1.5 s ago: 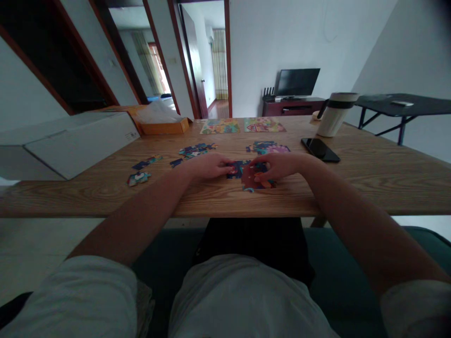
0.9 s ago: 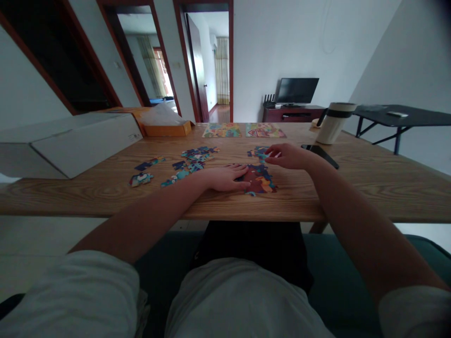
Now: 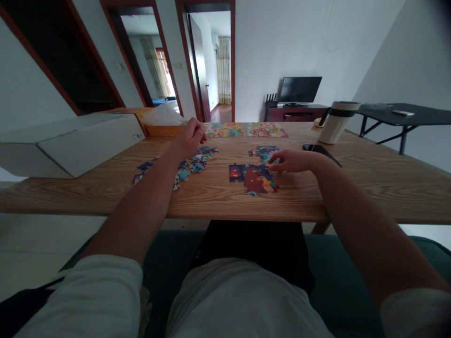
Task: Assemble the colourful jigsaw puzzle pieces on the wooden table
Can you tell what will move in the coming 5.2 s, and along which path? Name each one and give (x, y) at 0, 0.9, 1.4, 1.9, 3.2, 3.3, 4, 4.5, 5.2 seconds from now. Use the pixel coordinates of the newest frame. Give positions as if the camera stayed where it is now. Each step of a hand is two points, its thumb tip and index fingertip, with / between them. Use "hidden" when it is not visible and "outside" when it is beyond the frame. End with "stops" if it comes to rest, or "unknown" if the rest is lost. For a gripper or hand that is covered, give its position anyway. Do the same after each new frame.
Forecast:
teal and yellow striped puzzle piece: (159, 160) (159, 160) (157, 162) hidden (218, 189) (220, 188) (227, 190) (224, 190) (275, 203)
left hand: (203, 129)/(207, 133) (165, 160)/(158, 157) (169, 162)/(159, 163) (171, 151)/(159, 158) (207, 208)/(216, 194) (211, 208)/(218, 194) (225, 195)/(225, 185) (220, 197)/(222, 180) (269, 211)/(272, 199)

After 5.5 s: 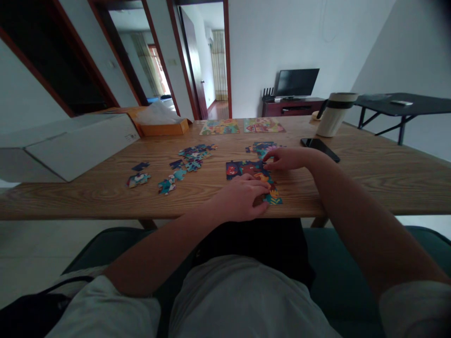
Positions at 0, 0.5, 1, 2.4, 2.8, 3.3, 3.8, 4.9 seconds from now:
red-brown and navy assembled puzzle section: (252, 172) (249, 171) (237, 166) (236, 169) (236, 169) (236, 169) (236, 171) (241, 177)
teal and yellow striped puzzle piece: (273, 197) (265, 196) (251, 186) (249, 187) (249, 187) (249, 187) (250, 190) (259, 196)
navy puzzle piece with orange spot: (209, 147) (209, 147) (209, 147) (209, 147) (209, 147) (213, 149) (216, 153) (228, 148)
left hand: (267, 205)/(272, 196) (259, 201)/(265, 191) (247, 188)/(251, 183) (196, 157)/(193, 156) (196, 157)/(195, 151) (218, 152)/(219, 143) (222, 156)/(219, 151) (227, 146)/(227, 144)
right hand: (264, 169)/(262, 166) (258, 161)/(258, 163) (253, 167)/(249, 167) (254, 170)/(252, 169) (254, 171)/(252, 168) (253, 171)/(251, 169) (252, 171)/(249, 168) (254, 168)/(253, 167)

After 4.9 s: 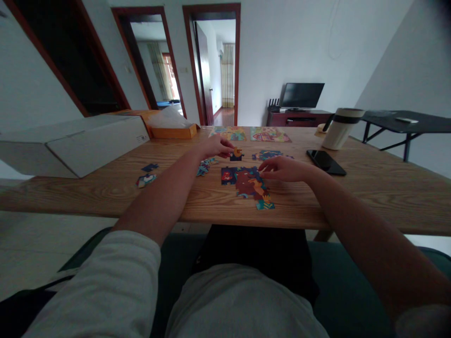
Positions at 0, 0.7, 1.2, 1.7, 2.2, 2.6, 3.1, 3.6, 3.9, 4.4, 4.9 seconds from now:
navy puzzle piece with orange spot: (236, 154) (245, 159) (247, 166) stops
purple patterned puzzle piece: hidden hidden hidden hidden hidden (204, 153) (202, 154) (200, 152) (201, 147) (184, 147) hidden
left hand: (235, 152)/(234, 150) (246, 157)/(248, 160) (245, 167)/(245, 164) (242, 166)/(252, 167) (237, 165)/(248, 166) (204, 147)/(210, 144) (204, 164)/(203, 158) (202, 163)/(205, 155) (204, 157)/(206, 152) (182, 144)/(182, 141) (195, 156)/(194, 149)
right hand: (260, 175)/(259, 174) (260, 176)/(258, 175) (261, 176)/(259, 174) (261, 177)/(259, 175) (265, 186)/(258, 175) (270, 193)/(263, 180) stops

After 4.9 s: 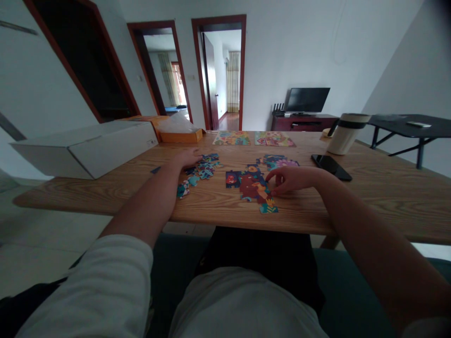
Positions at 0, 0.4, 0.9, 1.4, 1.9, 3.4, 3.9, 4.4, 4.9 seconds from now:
dark blue puzzle piece: (212, 157) (212, 157) (211, 156) (213, 155) (213, 158) (233, 188) (231, 188) (232, 190) (231, 197)
left hand: (201, 159)/(200, 152) (204, 162)/(203, 152) (209, 157)/(206, 153) (211, 158)/(212, 148) (212, 159)/(212, 153) (233, 186)/(231, 186) (234, 196)/(236, 189) (236, 199)/(240, 191) (232, 207)/(239, 195)

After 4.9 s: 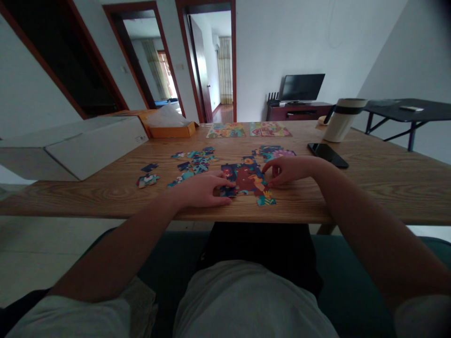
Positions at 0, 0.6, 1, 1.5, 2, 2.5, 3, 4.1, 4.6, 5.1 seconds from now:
dark blue puzzle piece: (228, 192) (230, 196) (225, 188) (264, 167) (275, 181) (271, 180) (271, 181) (270, 181) (292, 150) (285, 156)
left hand: (230, 201)/(236, 189) (223, 192)/(232, 197) (221, 186)/(227, 188) (259, 163)/(269, 160) (253, 175)/(257, 174) (254, 179)/(258, 177) (257, 182)/(260, 177) (257, 185)/(259, 181) (245, 156)/(245, 153) unknown
right hand: (268, 187)/(262, 176) (269, 187)/(263, 175) (266, 187)/(260, 176) (267, 174)/(260, 170) (269, 182)/(276, 180) (267, 181)/(272, 174) (266, 182)/(281, 181) (275, 191)/(270, 179) (285, 147)/(287, 147) (280, 152)/(283, 153)

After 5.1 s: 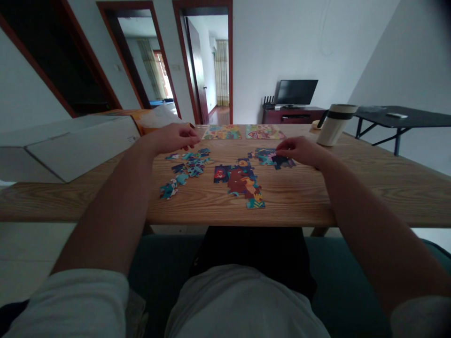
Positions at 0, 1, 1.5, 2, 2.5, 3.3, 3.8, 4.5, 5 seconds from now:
dark blue puzzle piece: (280, 160) (254, 147) (249, 160) (253, 161) (254, 160) (257, 161) hidden hidden hidden
right hand: (275, 155)/(277, 156) (255, 145)/(258, 145) (267, 161)/(255, 162) (269, 164)/(261, 163) (277, 154)/(276, 151) (275, 157)/(271, 156) (275, 159)/(271, 158) (259, 156)/(259, 153) (259, 164)/(260, 157)

